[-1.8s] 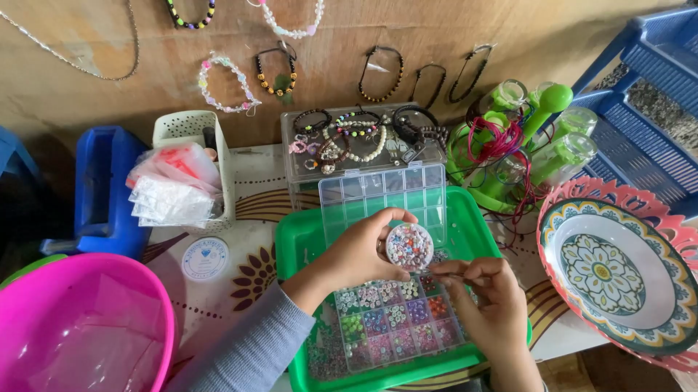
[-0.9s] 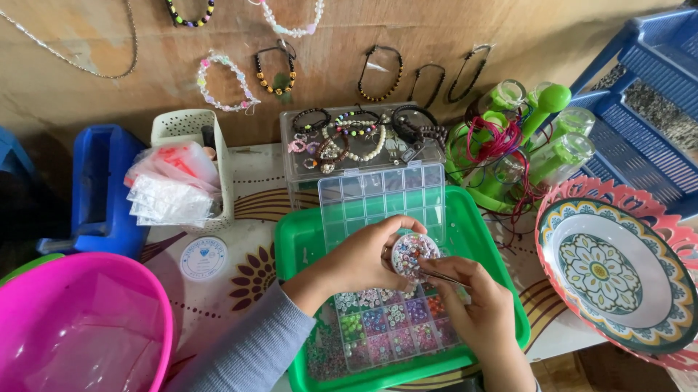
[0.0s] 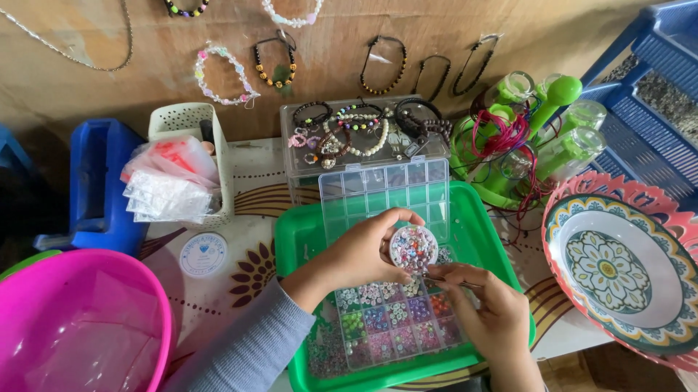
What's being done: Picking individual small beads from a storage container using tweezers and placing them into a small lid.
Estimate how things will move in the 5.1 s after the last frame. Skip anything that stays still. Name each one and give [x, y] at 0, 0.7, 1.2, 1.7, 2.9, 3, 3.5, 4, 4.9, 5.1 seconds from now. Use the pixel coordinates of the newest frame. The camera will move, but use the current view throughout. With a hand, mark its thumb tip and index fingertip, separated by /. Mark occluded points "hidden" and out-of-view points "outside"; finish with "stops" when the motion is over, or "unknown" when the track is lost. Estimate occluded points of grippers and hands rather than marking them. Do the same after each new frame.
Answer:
small round container of mixed beads: [413, 248] [411, 250] [412, 249] [413, 248] [405, 226] [404, 226] [406, 229] [406, 227] [400, 219] [401, 219]
metal tweezers: [454, 282] [455, 280] [449, 277] [454, 276] [434, 294] [435, 293] [495, 289] [464, 271] [424, 265] [423, 264]
left hand: [410, 283]/[421, 228] [409, 285]/[419, 231] [411, 283]/[421, 229] [410, 284]/[420, 228] [409, 257]/[407, 204] [408, 258]/[407, 203] [410, 260]/[408, 206] [411, 259]/[408, 206] [407, 250]/[399, 197] [407, 250]/[400, 198]
right hand: [448, 286]/[449, 282] [454, 287]/[460, 282] [443, 283]/[443, 274] [454, 283]/[454, 282] [435, 298]/[430, 290] [438, 300]/[434, 286] [498, 295]/[497, 274] [476, 274]/[470, 265] [432, 272]/[417, 265] [432, 272]/[419, 262]

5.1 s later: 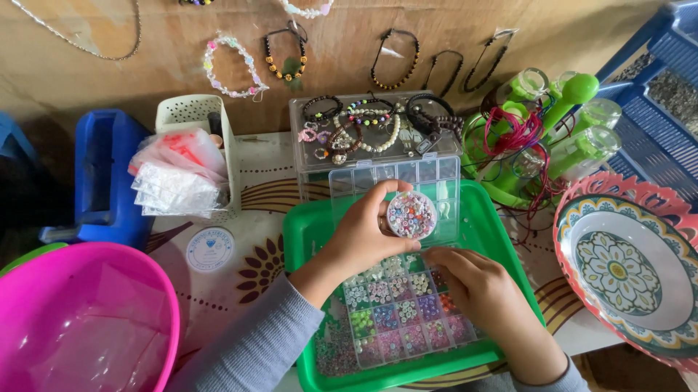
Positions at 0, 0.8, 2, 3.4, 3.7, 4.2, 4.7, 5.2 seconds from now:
small round container of mixed beads: [411, 216] [419, 231] [430, 257] [430, 265] [429, 267] [420, 239] [424, 243] [427, 252]
metal tweezers: [433, 261] [495, 265] [473, 277] [461, 285] [468, 284] [472, 292] [500, 277] [506, 269]
left hand: [418, 247]/[410, 194] [421, 263]/[423, 208] [424, 287]/[441, 235] [421, 298]/[443, 247] [419, 300]/[443, 248] [418, 273]/[427, 217] [422, 278]/[430, 220] [422, 285]/[435, 229]
right hand: [442, 270]/[428, 259] [492, 269]/[486, 262] [475, 287]/[471, 271] [469, 294]/[468, 278] [480, 289]/[484, 285] [481, 296]/[484, 292] [502, 284]/[501, 275] [510, 275]/[505, 264]

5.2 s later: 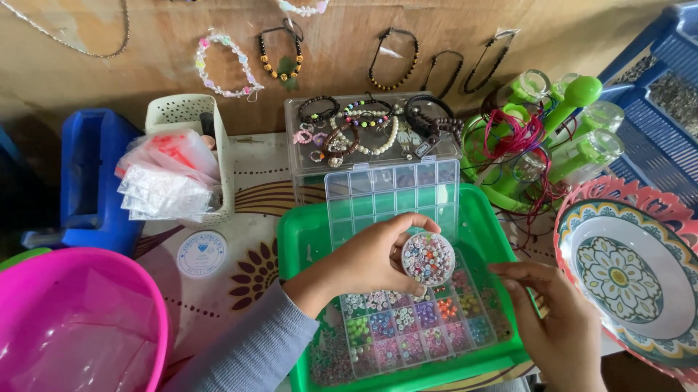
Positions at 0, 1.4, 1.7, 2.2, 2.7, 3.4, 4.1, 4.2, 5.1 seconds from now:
small round container of mixed beads: [428, 259] [429, 275] [428, 276] [429, 278] [429, 280] stops
metal tweezers: [508, 277] [469, 263] [514, 272] [487, 276] [462, 270] [513, 278] [475, 280] [466, 278] [478, 304]
left hand: [422, 293]/[436, 235] [422, 309]/[443, 251] [420, 311]/[441, 256] [420, 315]/[441, 257] [421, 314]/[444, 257] [417, 315]/[440, 259] [416, 320]/[442, 262] [418, 317]/[444, 261] [421, 317]/[444, 262]
right hand: [513, 283]/[508, 271] [464, 265]/[465, 257] [514, 274]/[517, 267] [482, 280]/[483, 269] [458, 273]/[460, 263] [509, 283]/[513, 272] [473, 285]/[467, 274] [464, 284]/[460, 271] [478, 308]/[471, 307]

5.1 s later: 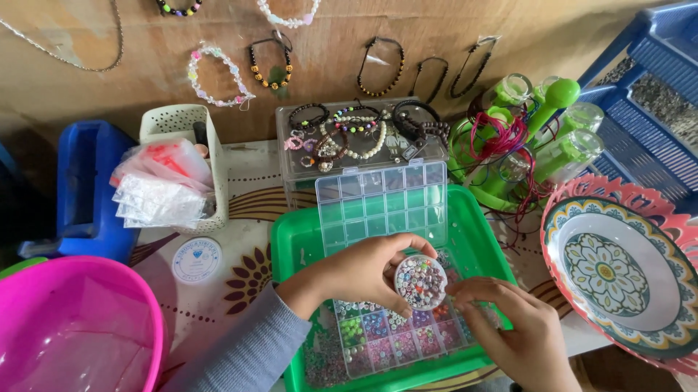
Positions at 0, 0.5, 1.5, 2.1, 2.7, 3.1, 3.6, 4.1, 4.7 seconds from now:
small round container of mixed beads: [420, 282] [420, 283] [418, 258] [417, 253] [419, 262] stops
metal tweezers: [467, 299] [459, 298] [501, 295] [446, 309] [452, 276] [435, 276] [445, 267] [436, 267] [430, 273]
left hand: [412, 314]/[433, 260] [412, 316]/[433, 261] [412, 293]/[425, 235] [416, 290]/[422, 228] [417, 296]/[428, 239] [413, 297]/[430, 243] [416, 291]/[425, 234] [414, 297]/[428, 240] [416, 298]/[430, 242]
right hand: [467, 303]/[460, 302] [458, 303]/[452, 303] [502, 302]/[509, 301] [460, 320]/[452, 314] [453, 285]/[481, 286] [440, 284]/[455, 277] [442, 277]/[467, 268] [438, 276]/[455, 265] [428, 280]/[448, 276]

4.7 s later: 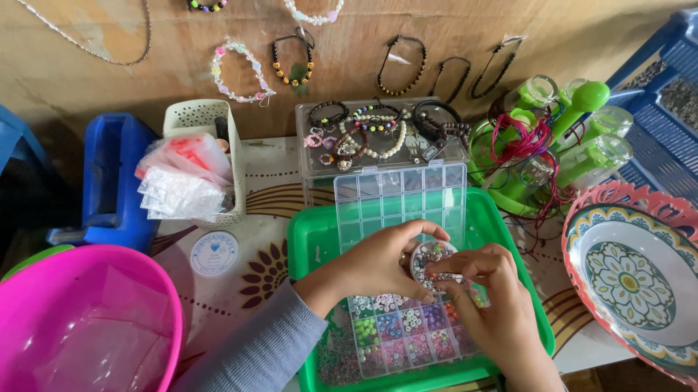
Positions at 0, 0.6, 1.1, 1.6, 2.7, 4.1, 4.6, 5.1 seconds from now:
small round container of mixed beads: [434, 265] [436, 263] [438, 258] [428, 263] [430, 276] [429, 288] [426, 289] [414, 250]
metal tweezers: [447, 277] [504, 254] [492, 244] [507, 253] [477, 280] [456, 292] [449, 295] [434, 309]
left hand: [432, 301]/[448, 245] [433, 299]/[446, 241] [437, 297]/[447, 235] [428, 300]/[435, 240] [425, 313]/[438, 247] [425, 323]/[443, 262] [425, 324]/[443, 265] [416, 283]/[417, 225]
right hand: [445, 283]/[466, 281] [497, 260]/[521, 253] [484, 252]/[501, 239] [500, 259]/[522, 266] [475, 285]/[501, 282] [462, 297]/[462, 299] [455, 297]/[447, 293] [437, 316]/[439, 307]

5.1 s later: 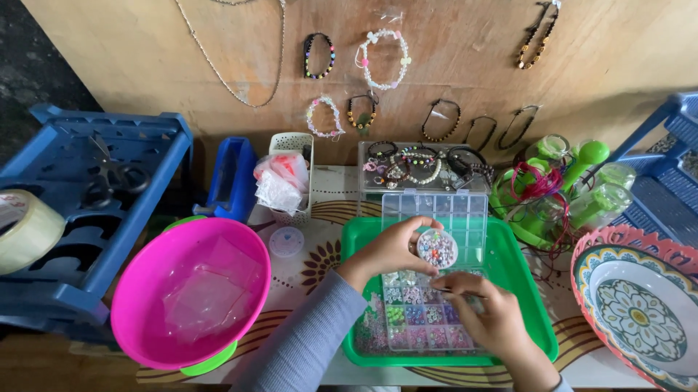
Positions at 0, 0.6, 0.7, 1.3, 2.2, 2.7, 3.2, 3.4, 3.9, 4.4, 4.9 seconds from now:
metal tweezers: [447, 290] [470, 259] [470, 253] [473, 240] [458, 254] [448, 258] [451, 265] [433, 282] [432, 284] [457, 254] [449, 263]
left hand: [436, 272]/[441, 231] [435, 273]/[439, 229] [436, 275]/[443, 233] [434, 281]/[445, 237] [436, 284]/[447, 241] [435, 286]/[448, 244] [433, 279]/[442, 237] [429, 269]/[432, 226] [428, 267]/[432, 227] [432, 281]/[444, 240] [432, 284]/[446, 241]
right hand: [450, 296]/[451, 288] [465, 269]/[474, 263] [462, 259]/[468, 252] [463, 242]/[470, 241] [450, 259]/[454, 253] [439, 265]/[444, 255] [445, 272]/[451, 265] [428, 291]/[425, 281] [429, 290]/[422, 281] [462, 260]/[463, 254] [450, 267]/[452, 258]

